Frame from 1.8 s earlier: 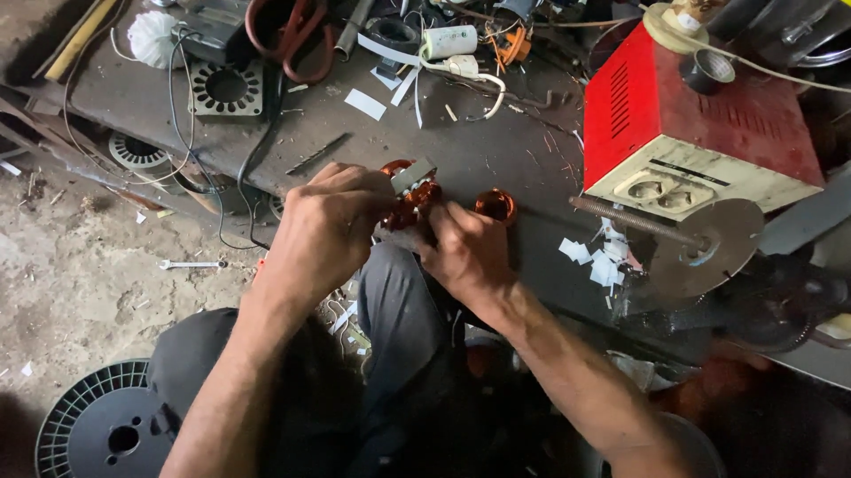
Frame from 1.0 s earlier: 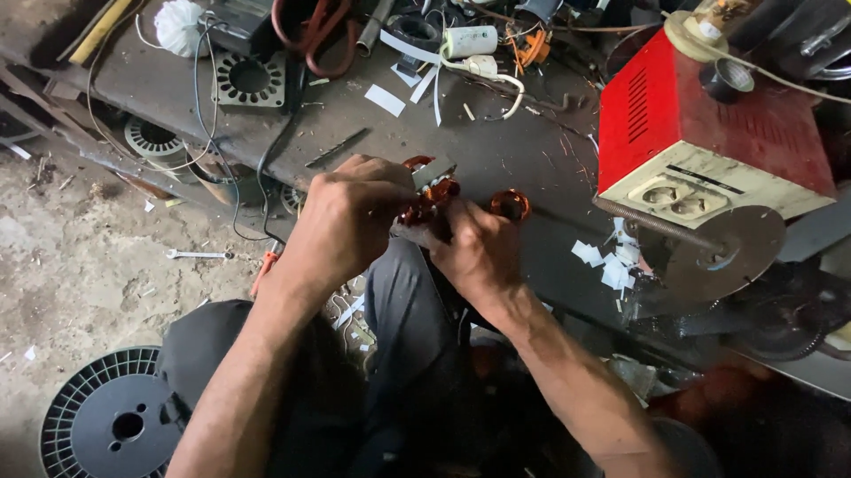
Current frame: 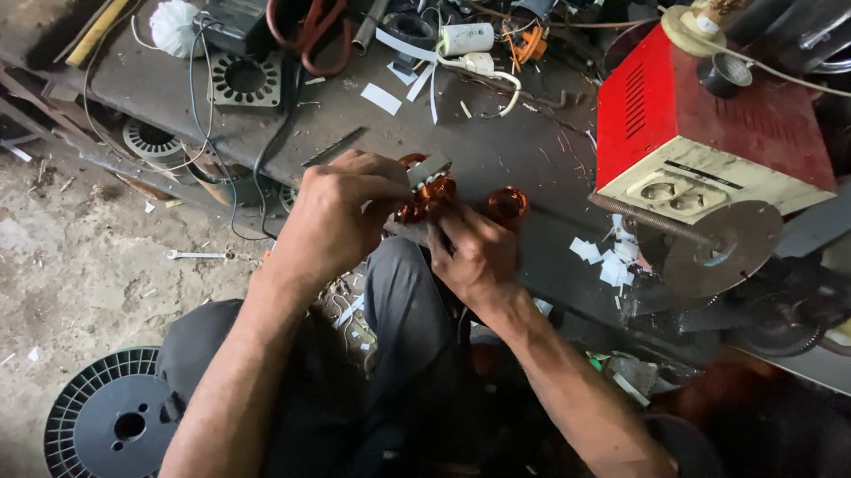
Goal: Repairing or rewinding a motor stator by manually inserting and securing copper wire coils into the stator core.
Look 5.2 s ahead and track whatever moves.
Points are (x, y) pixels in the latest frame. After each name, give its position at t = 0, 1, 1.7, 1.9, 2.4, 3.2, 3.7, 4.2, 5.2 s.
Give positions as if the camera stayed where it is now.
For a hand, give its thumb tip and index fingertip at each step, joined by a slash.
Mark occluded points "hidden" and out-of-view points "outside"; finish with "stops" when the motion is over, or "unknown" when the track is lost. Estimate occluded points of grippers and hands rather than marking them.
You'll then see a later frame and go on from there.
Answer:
motor stator with copper windings: (424, 189) (427, 191) (431, 190) (432, 188) (441, 191) (444, 188) (443, 183) (460, 185) (466, 179)
left hand: (398, 201)/(411, 202) (402, 202)/(422, 194) (405, 203)/(425, 195) (406, 203)/(426, 197) (412, 206)/(433, 196) (452, 212)/(468, 166) (435, 220)/(453, 153) (468, 212)/(476, 155) (501, 162)/(489, 160)
right hand: (431, 216)/(435, 220) (431, 214)/(437, 212) (445, 219)/(438, 216) (447, 223)/(433, 214) (472, 225)/(448, 225) (497, 232)/(502, 154) (495, 206)/(496, 180) (501, 216)/(503, 188) (512, 225)/(512, 204)

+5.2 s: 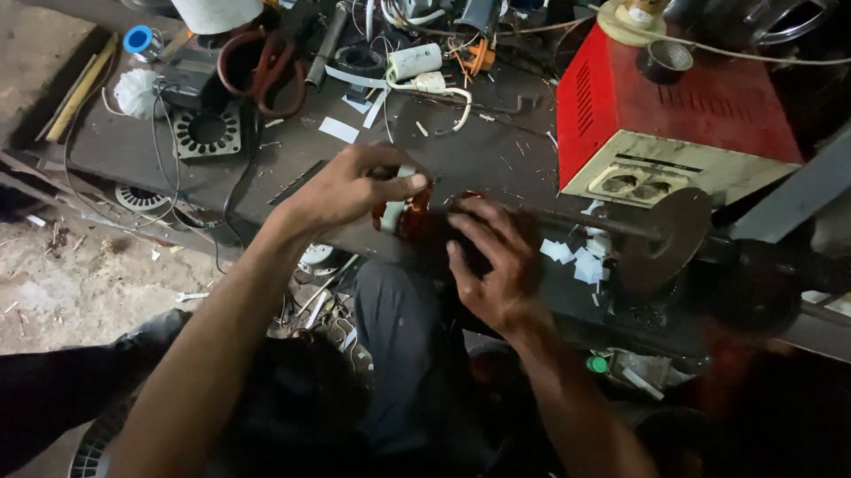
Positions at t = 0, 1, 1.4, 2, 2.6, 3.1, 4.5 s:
motor stator with copper windings: (400, 203) (420, 213) (414, 206) (416, 207) (417, 205) (414, 207) (411, 200)
thin flat stick tool: hidden hidden (529, 293) (447, 240) (453, 236) (492, 276) (448, 239)
left hand: (427, 183)/(425, 181) (437, 189)/(438, 183) (415, 158)/(393, 202) (420, 160)/(400, 185) (417, 160)/(397, 203) (414, 165)/(387, 203) (413, 153)/(400, 192)
right hand: (452, 241)/(448, 221) (428, 456)/(443, 457) (515, 292)/(476, 317) (410, 251)/(408, 274) (418, 252)/(418, 257) (483, 253)/(451, 271) (420, 245)/(418, 258)

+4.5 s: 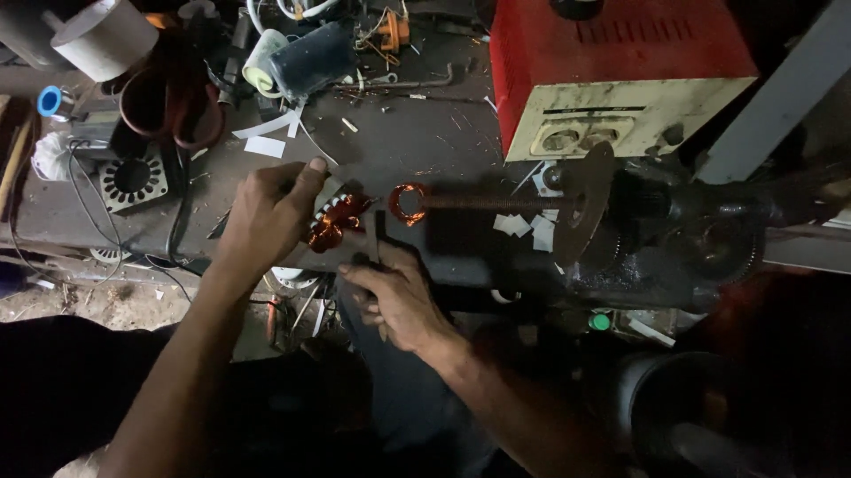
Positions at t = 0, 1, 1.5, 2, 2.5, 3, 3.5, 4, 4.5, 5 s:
thin flat stick tool: (372, 244) (371, 263) (373, 261) (385, 265) (398, 269) (406, 256) (384, 246) (395, 266) (425, 218) (436, 258)
left hand: (319, 162)/(326, 202) (350, 161)/(345, 166) (343, 161)/(332, 181) (343, 175)/(330, 172) (318, 165)/(320, 169) (324, 168)/(325, 169) (325, 172)/(300, 150) (324, 171)/(318, 171) (314, 167)/(314, 170) (321, 168)/(318, 171)
right hand: (341, 258)/(347, 270) (335, 254)/(331, 254) (341, 258)/(338, 252) (350, 291)/(348, 223) (377, 279)/(372, 253) (385, 251)/(375, 238) (359, 235)/(345, 230) (380, 259)/(377, 254) (398, 210)/(389, 205) (410, 259)/(397, 250)

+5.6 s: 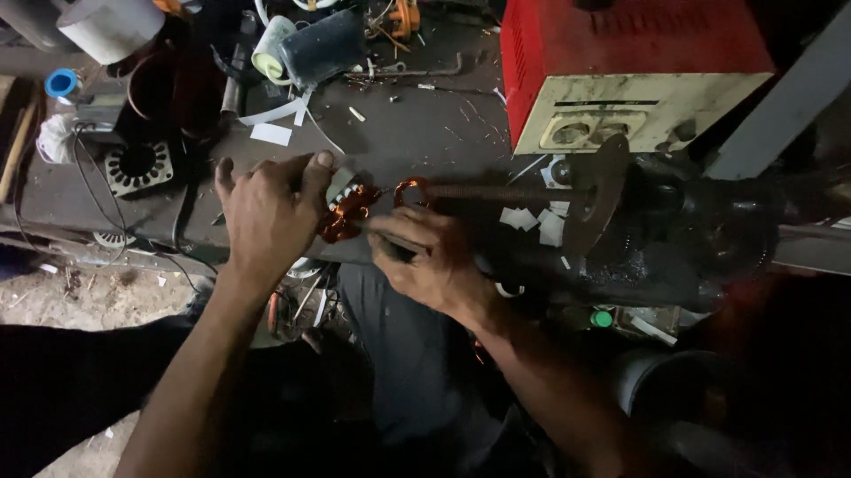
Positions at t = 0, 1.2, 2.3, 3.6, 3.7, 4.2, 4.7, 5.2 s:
thin flat stick tool: (395, 239) (399, 223) (384, 248) (404, 213) (405, 214) (391, 250) (403, 233) (402, 232)
left hand: (323, 154)/(331, 177) (333, 171)/(331, 149) (335, 169)/(343, 158) (330, 170)/(328, 144) (329, 168)/(335, 153) (327, 162)/(331, 180) (331, 165)/(336, 182) (332, 169)/(344, 166)
right hand: (371, 226)/(368, 224) (366, 217)/(361, 206) (358, 254)/(346, 234) (380, 201)/(375, 189) (376, 205)/(373, 189) (366, 236)/(355, 222) (376, 227)/(368, 214) (380, 232)/(374, 213)

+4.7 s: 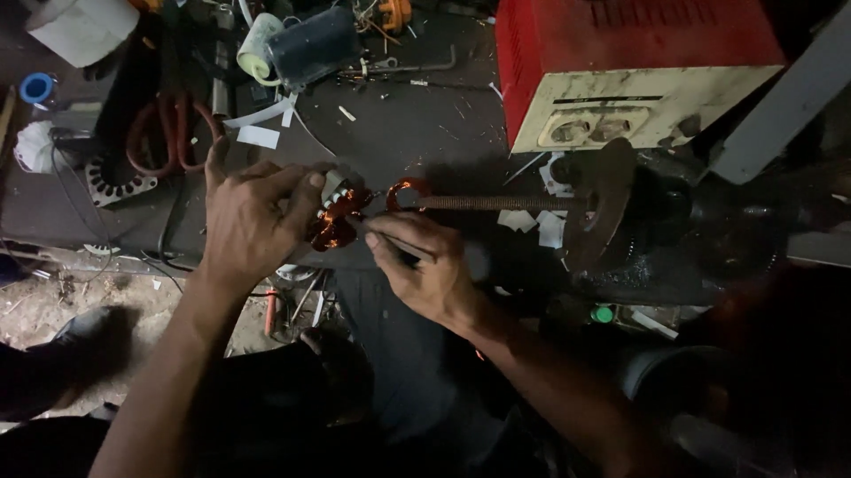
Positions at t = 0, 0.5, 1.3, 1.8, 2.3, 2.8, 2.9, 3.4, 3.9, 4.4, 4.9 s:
thin flat stick tool: (396, 243) (396, 242) (386, 239) (393, 251) (379, 236) (404, 230) (401, 228) (400, 230) (399, 232) (403, 253) (398, 244)
left hand: (318, 174)/(325, 191) (320, 178)/(333, 174) (317, 179)/(302, 137) (310, 180)/(305, 149) (311, 182)/(307, 154) (309, 175)/(311, 148) (304, 178)/(313, 167) (314, 179)/(312, 182) (313, 175)/(305, 206) (322, 172)/(309, 207) (327, 173)/(316, 203)
right hand: (367, 237)/(359, 223) (372, 241)/(366, 222) (359, 230)/(348, 225) (360, 246)/(356, 241) (342, 231)/(338, 226) (368, 226)/(372, 219) (372, 225)/(372, 218) (347, 274)/(344, 260) (363, 230)/(353, 220) (381, 250)/(372, 236) (370, 235)/(359, 226)

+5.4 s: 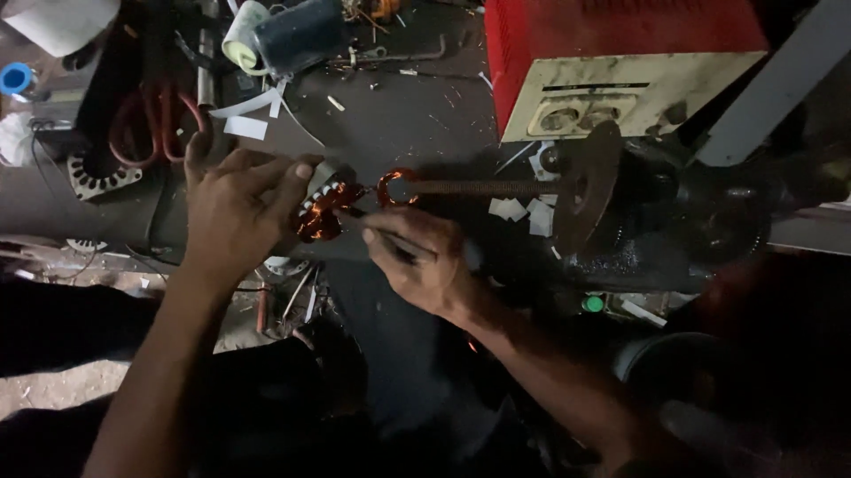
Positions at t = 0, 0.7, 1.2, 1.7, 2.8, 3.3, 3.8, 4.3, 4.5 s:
thin flat stick tool: (395, 239) (374, 229) (375, 236) (389, 238) (379, 237) (384, 253) (380, 239) (388, 237) (380, 233)
left hand: (308, 164)/(305, 181) (315, 186)/(293, 126) (305, 188)/(286, 140) (303, 187)/(310, 160) (299, 183)/(311, 163) (292, 182)/(312, 160) (293, 194)/(309, 162) stops
right hand: (368, 233)/(360, 225) (337, 214)/(332, 205) (347, 229)/(348, 216) (361, 232)/(354, 222) (351, 232)/(346, 221) (366, 251)/(362, 240) (351, 234)/(347, 221) (357, 232)/(352, 219) (351, 227)/(347, 216)

